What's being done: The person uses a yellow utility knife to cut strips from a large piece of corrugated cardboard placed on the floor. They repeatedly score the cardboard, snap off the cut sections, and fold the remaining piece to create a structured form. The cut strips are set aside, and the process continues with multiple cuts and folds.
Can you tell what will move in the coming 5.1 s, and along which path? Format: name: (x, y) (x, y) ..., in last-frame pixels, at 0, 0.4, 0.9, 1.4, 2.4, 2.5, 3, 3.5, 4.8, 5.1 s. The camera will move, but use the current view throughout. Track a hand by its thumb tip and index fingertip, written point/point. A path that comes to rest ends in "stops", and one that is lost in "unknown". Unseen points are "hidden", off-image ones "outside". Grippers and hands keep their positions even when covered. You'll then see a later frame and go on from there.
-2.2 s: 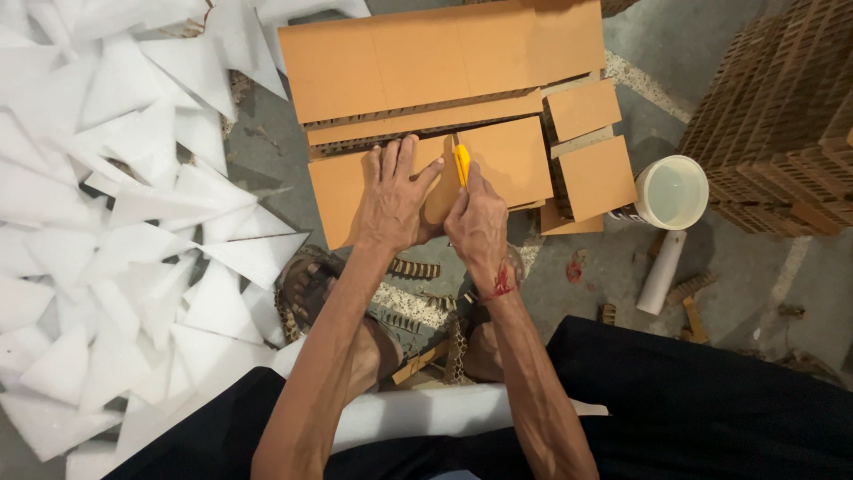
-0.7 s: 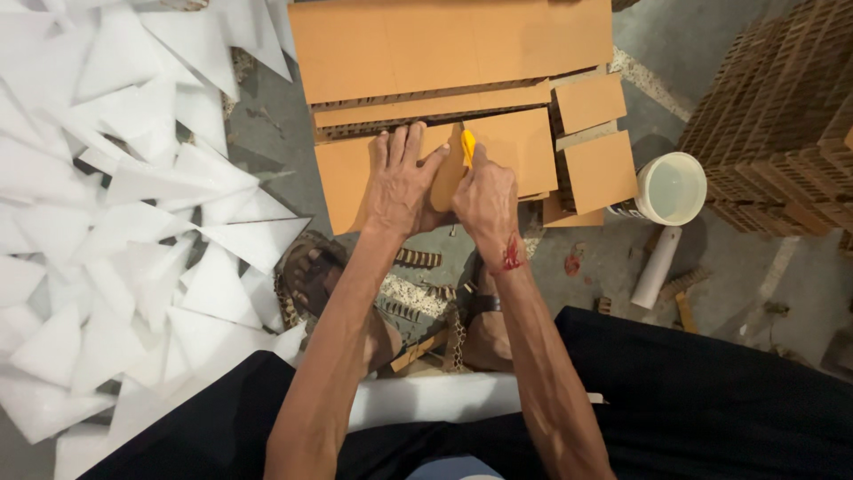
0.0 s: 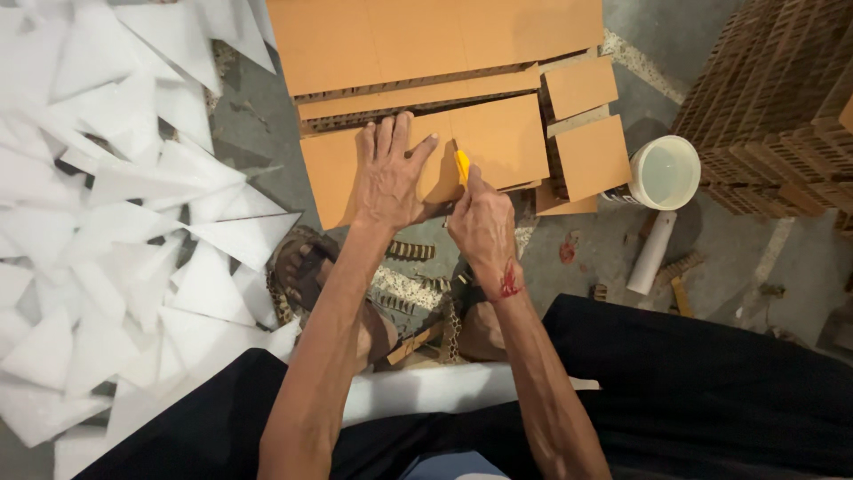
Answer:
yellow utility knife: (462, 169) (468, 190) (471, 207) (485, 196) (458, 140) (466, 166) (521, 237) (493, 200) hidden hidden
scored honeycomb cardboard panel: (425, 159) (424, 154) (423, 155) (423, 145) (425, 149) (425, 144) (421, 144) (450, 142) (533, 244) (522, 250)
left hand: (432, 193)/(432, 135) (438, 198)/(430, 133) (445, 196)/(429, 133) (443, 199)/(429, 123) (434, 176)/(427, 117) (431, 179)/(423, 117) (441, 195)/(418, 119) (469, 222)/(421, 144) (534, 255)/(497, 243) (555, 266)/(504, 251)
right hand: (467, 191)/(470, 164) (470, 217)/(474, 187) (475, 233)/(479, 204) (485, 209)/(496, 175) (458, 161)/(466, 153) (467, 184)/(472, 175) (516, 242)/(518, 228) (508, 153)/(514, 150) (610, 242)/(577, 206) (581, 260)/(626, 212)

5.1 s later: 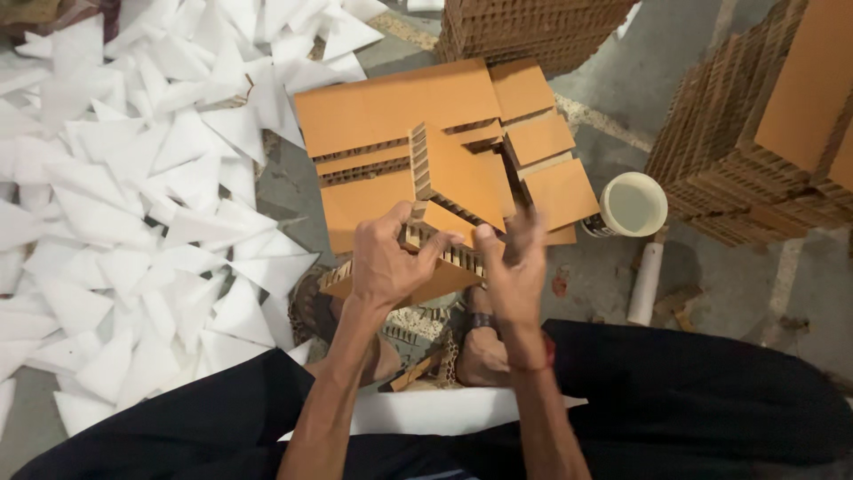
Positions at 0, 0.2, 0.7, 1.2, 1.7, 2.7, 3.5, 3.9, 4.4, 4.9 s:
scored honeycomb cardboard panel: (440, 227) (428, 231) (440, 245) (447, 207) (454, 215) (406, 215) (407, 221) (403, 233) (408, 229) (405, 220)
narrow honeycomb cardboard strip: (449, 224) (440, 228) (486, 249) (495, 228) (505, 205) hidden hidden hidden hidden hidden
narrow honeycomb cardboard strip: hidden hidden hidden hidden hidden (424, 266) (445, 247) (450, 235) (467, 235) (474, 220)
left hand: (460, 231)/(424, 227) (465, 257)/(438, 233) (473, 277)/(471, 260) (455, 258)/(448, 211) (464, 266)/(460, 203) (364, 200)/(371, 185) (447, 276)/(421, 271) (449, 282)/(442, 268) (470, 287)/(461, 270) (460, 270)/(446, 264)
right hand: (486, 231)/(524, 198) (461, 241)/(475, 207) (516, 189)/(505, 194) (590, 188)/(574, 193) (492, 198)/(486, 198) (445, 276)/(441, 242) (461, 253)/(459, 221) (469, 236)/(464, 220) (472, 222)/(473, 212) (474, 233)/(474, 219)

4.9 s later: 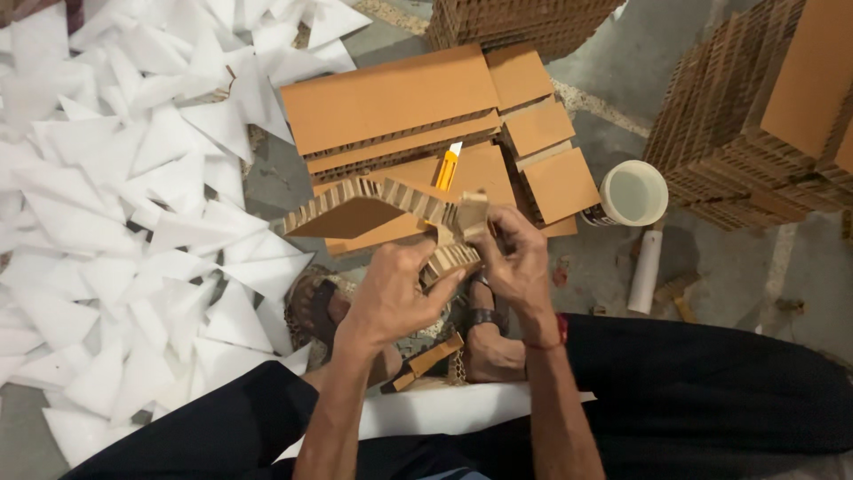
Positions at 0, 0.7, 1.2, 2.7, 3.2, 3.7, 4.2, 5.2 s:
scored honeycomb cardboard panel: (400, 220) (436, 215) (430, 208) (427, 291) (440, 289) (409, 251) (444, 233) (479, 292)
left hand: (459, 271)/(444, 264) (433, 241)/(428, 217) (398, 238)/(415, 220) (410, 326)/(414, 275) (416, 326)/(416, 284) (311, 294)/(333, 236) (373, 278)/(357, 250) (374, 429)/(379, 252)
right hand: (472, 230)/(472, 216) (467, 270)/(458, 236) (510, 245)/(512, 225) (452, 368)/(450, 330) (461, 368)/(459, 337) (480, 344)/(480, 314) (488, 322)/(487, 293) (488, 344)/(492, 319)

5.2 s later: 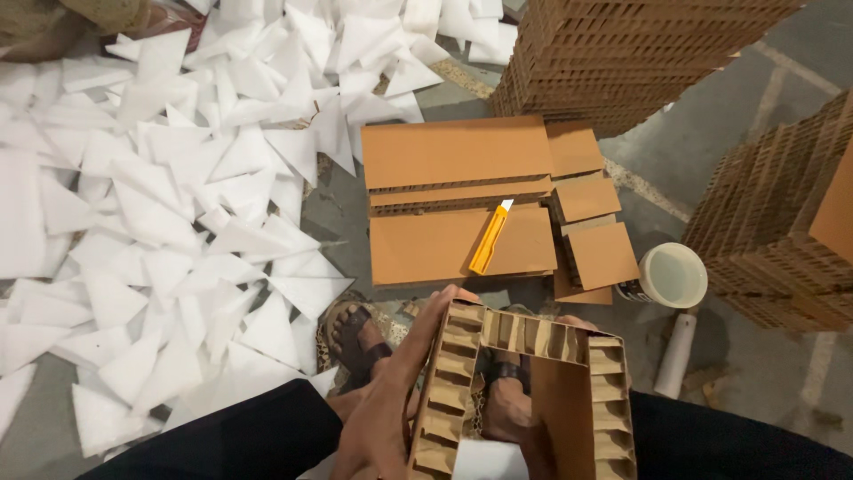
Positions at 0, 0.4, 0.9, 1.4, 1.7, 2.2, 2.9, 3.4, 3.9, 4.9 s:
yellow utility knife: (490, 239) (490, 239) (490, 239) (490, 239) (490, 239) (490, 239) (490, 239) (524, 255) (426, 239) (400, 231)
scored honeycomb cardboard panel: (526, 349) (523, 320) (526, 324) (533, 340) (559, 282) (600, 202) (580, 202) stops
stack of rectangular cardboard panels: (461, 243) (461, 243) (461, 243) (461, 243) (461, 243) (461, 243) (448, 249) (444, 253) (448, 254) (452, 259)
left hand: (443, 468)/(444, 297) (465, 442)/(437, 277) (472, 452)/(433, 281) (501, 450)/(459, 284) (524, 365)/(503, 247) (500, 144)/(483, 109) (424, 297)/(419, 230) (427, 298)/(418, 235) (419, 296)/(411, 232) (419, 306)/(412, 238)
right hand: (522, 405)/(527, 379) (525, 414)/(532, 384) (517, 407)/(526, 375) (516, 394)/(528, 360) (572, 353)/(597, 327) (639, 254)/(644, 250) (508, 247)/(546, 230) (525, 265)/(531, 262) (442, 263)/(448, 239) (432, 254)/(434, 234)

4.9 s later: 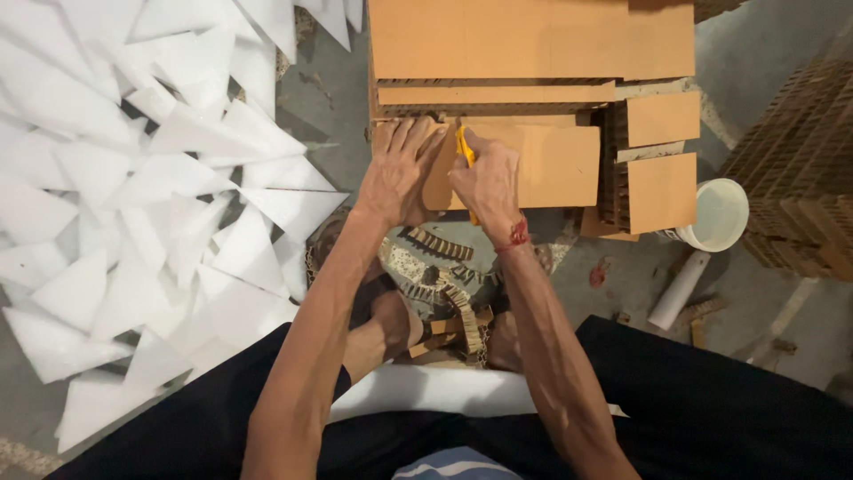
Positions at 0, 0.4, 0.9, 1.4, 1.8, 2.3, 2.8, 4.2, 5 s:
yellow utility knife: (467, 157) (554, 259) (584, 284) (652, 287) stops
stack of rectangular cardboard panels: (485, 167) (491, 165) (474, 161) (472, 159) (464, 167) (464, 172) (454, 183) outside (465, 14)
left hand: (434, 216)/(437, 131) (444, 226)/(441, 137) (393, 167)/(372, 161) (388, 166)/(382, 164) (384, 166)/(381, 164) (392, 165)/(382, 159) (381, 172)/(360, 172) outside (368, 129)/(352, 89)
right hand: (462, 158)/(466, 129) (531, 238)/(529, 231) (562, 251)/(571, 256) (569, 181)/(615, 179) (552, 179)/(584, 178) (549, 169)/(544, 176) (541, 193)/(526, 199) outside/(640, 4) (519, 135)/(535, 136)

